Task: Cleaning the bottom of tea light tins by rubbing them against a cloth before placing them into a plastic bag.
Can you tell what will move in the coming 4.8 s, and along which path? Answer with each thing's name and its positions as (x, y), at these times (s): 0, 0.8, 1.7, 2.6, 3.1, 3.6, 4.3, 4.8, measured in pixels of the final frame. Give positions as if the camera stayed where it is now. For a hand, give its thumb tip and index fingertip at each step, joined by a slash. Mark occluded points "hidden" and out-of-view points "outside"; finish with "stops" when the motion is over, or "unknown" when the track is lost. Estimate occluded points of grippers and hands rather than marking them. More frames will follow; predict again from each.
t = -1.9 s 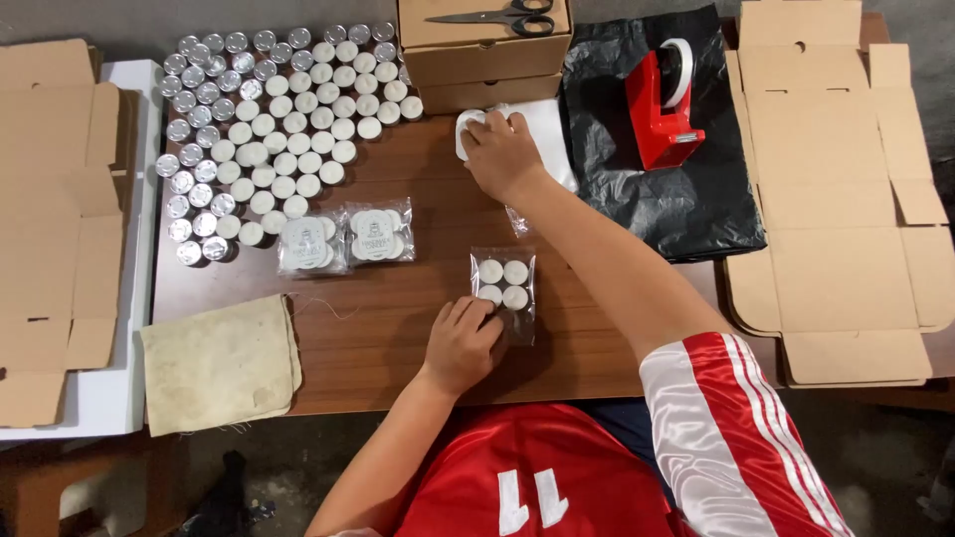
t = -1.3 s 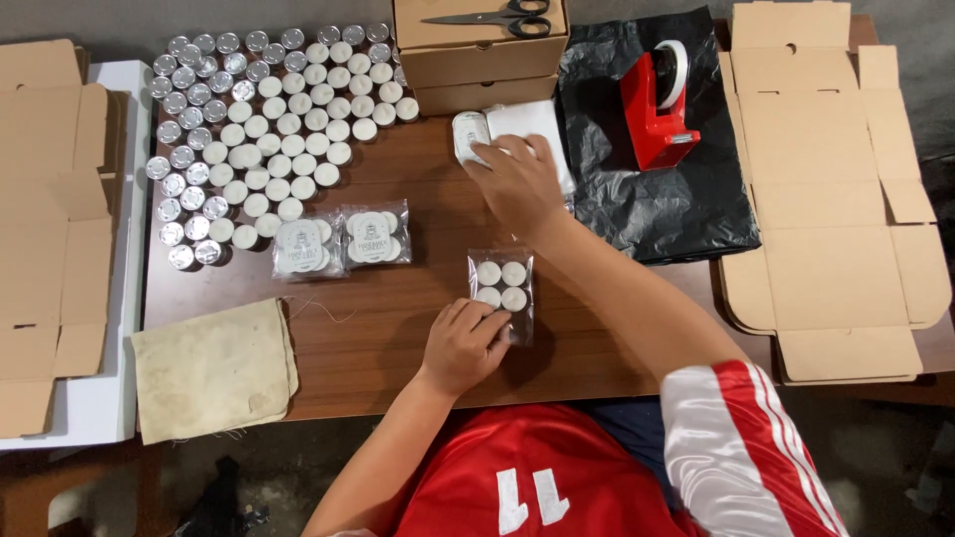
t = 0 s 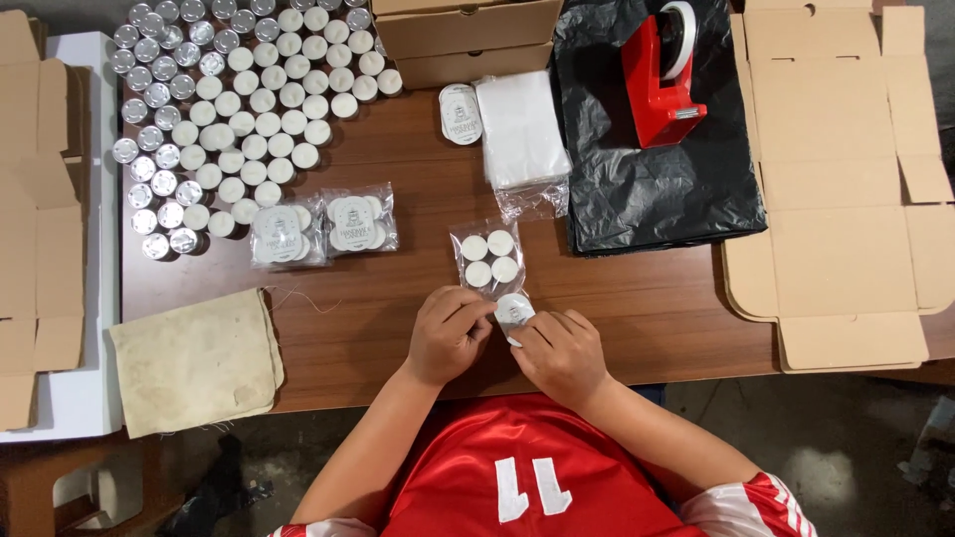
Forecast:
white oval printed label: (513, 313) (506, 302) (507, 278) (495, 271) (490, 270) (492, 268) (490, 260) (491, 256)
left hand: (478, 306)/(494, 308) (487, 311)/(497, 311) (488, 306)/(496, 303) (487, 304)/(489, 290) (482, 306)/(491, 296) (480, 306)/(487, 281) (473, 295)/(481, 294) (478, 298)/(486, 299)
right hand: (514, 334)/(519, 336) (517, 330)/(518, 336) (517, 307)/(511, 316) (523, 299)/(512, 270) (519, 297)/(507, 282) (517, 293)/(513, 289) (498, 321)/(508, 315) (495, 319)/(503, 299)

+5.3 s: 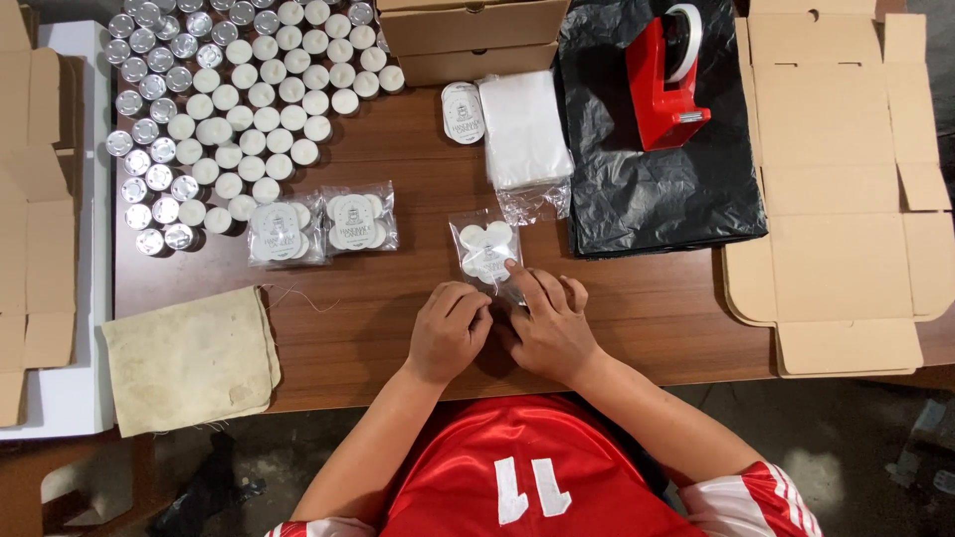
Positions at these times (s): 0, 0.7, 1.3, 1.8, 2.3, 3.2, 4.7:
left hand: (478, 300)/(487, 302) (482, 302)/(489, 304) (485, 303)/(492, 306) (485, 302)/(491, 305) (499, 313)/(481, 269) (516, 313)/(469, 254) (470, 286)/(480, 280)
right hand: (492, 323)/(509, 302) (495, 324)/(504, 280) (489, 336)/(499, 299) (499, 324)/(512, 271) (500, 323)/(500, 270) (510, 322)/(506, 276) (531, 261)/(523, 258)

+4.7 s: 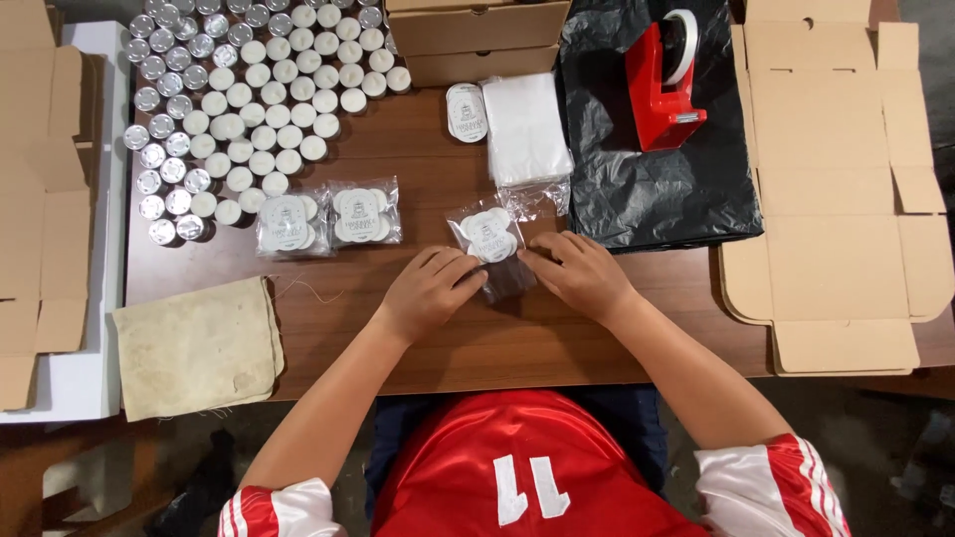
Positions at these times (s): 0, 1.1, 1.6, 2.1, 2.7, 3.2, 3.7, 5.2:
clear plastic bag of four tea lights: (489, 242) (488, 242) (493, 262) (503, 297) (501, 290) (502, 297) stops
white oval printed label: (488, 236) (488, 237) (491, 255) hidden hidden hidden hidden hidden
left hand: (473, 280)/(483, 275) (471, 281)/(477, 274) (472, 293)/(475, 284) (471, 275)/(470, 269) (466, 259)/(473, 250) (462, 285)/(471, 285) (517, 333)/(519, 278) (511, 326)/(517, 286)
right hand: (533, 257)/(525, 253) (528, 257)/(526, 256) (526, 273)/(521, 271) (532, 269)/(527, 266) (531, 255)/(526, 246) (538, 282)/(532, 281) (536, 281)/(532, 281) (699, 127)/(697, 127)

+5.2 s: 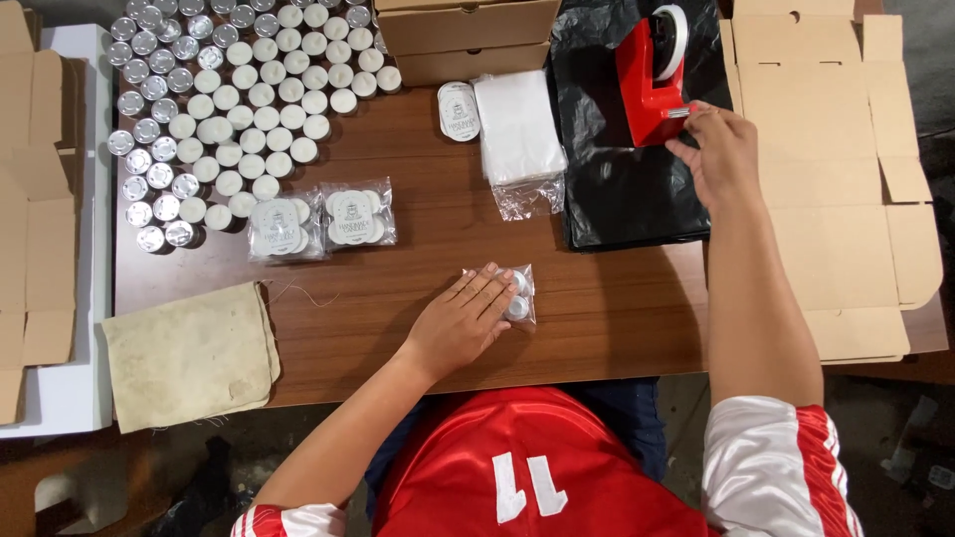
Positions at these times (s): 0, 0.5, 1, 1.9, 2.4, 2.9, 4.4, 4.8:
clear plastic bag of four tea lights: (503, 297) (503, 294) (498, 295) (493, 300) (494, 300) (499, 300) (495, 273) (498, 272)
left hand: (510, 325)/(514, 284) (511, 322)/(513, 284) (503, 321)/(501, 305) (494, 330)/(487, 332) (491, 331)/(486, 333) (496, 331)/(483, 311) (486, 301)/(458, 262) (474, 285)/(447, 251)
right hand: (692, 122)/(690, 122) (666, 137)/(667, 147) (555, 256)/(546, 246) (502, 298)/(512, 289) (503, 304)/(520, 293) (520, 348)/(544, 328) (520, 303)/(537, 254) (510, 297)/(522, 267)

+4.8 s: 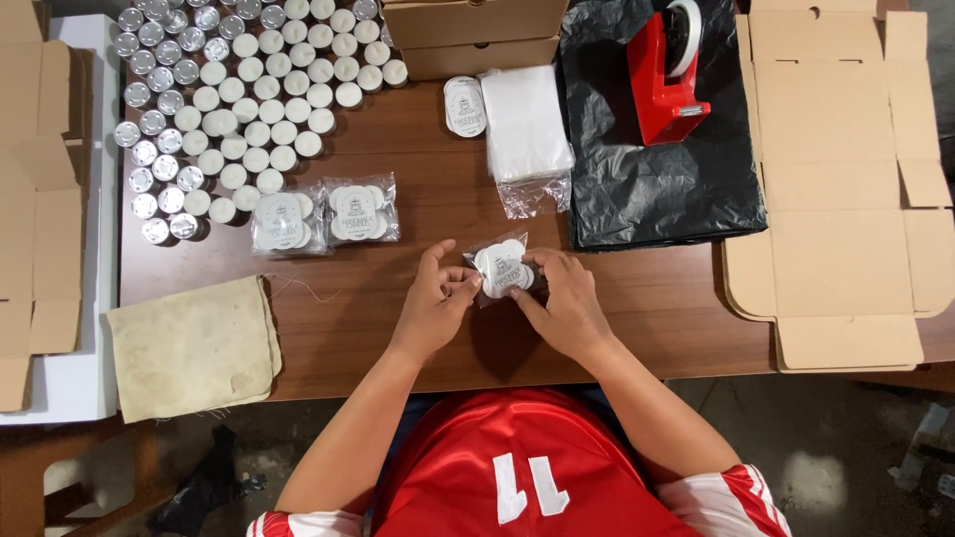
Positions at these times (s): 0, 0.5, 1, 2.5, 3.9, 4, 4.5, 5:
left hand: (477, 281)/(451, 246) (487, 288)/(472, 260) (495, 296)/(477, 274) (494, 301)/(479, 273) (483, 312)/(487, 245) (486, 318)/(490, 253) (478, 308)/(484, 263) (491, 322)/(482, 269)
right hand: (513, 293)/(526, 264) (517, 299)/(525, 268) (514, 302)/(523, 267) (515, 299)/(524, 271) (503, 312)/(511, 253) (505, 316)/(509, 255) (508, 327)/(497, 261) (502, 330)/(500, 259)

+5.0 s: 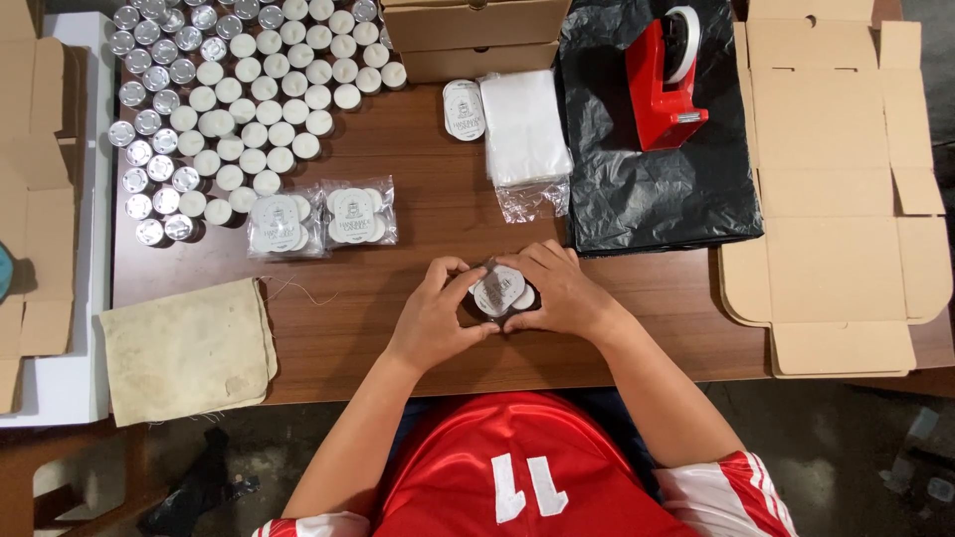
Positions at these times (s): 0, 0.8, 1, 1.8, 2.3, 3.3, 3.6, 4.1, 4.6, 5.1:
white oval printed label: (500, 289) (489, 290) (486, 291) (484, 285) (483, 286) (482, 290) (481, 289) stops
left hand: (491, 326)/(481, 273) (487, 323)/(488, 273) (493, 327)/(488, 271) (491, 314)/(489, 260) (480, 315)/(484, 256) (487, 322)/(480, 266) (493, 315)/(481, 266) (487, 316)/(491, 266) (489, 310)/(488, 260) (485, 316)/(482, 247)
right hand: (501, 335)/(500, 263) (515, 323)/(503, 263) (515, 319)/(504, 259) (513, 315)/(504, 262) (511, 318)/(502, 261) (507, 315)/(493, 260) (506, 317)/(498, 263) (509, 317)/(503, 256) (507, 319)/(498, 257) (508, 312)/(500, 244)

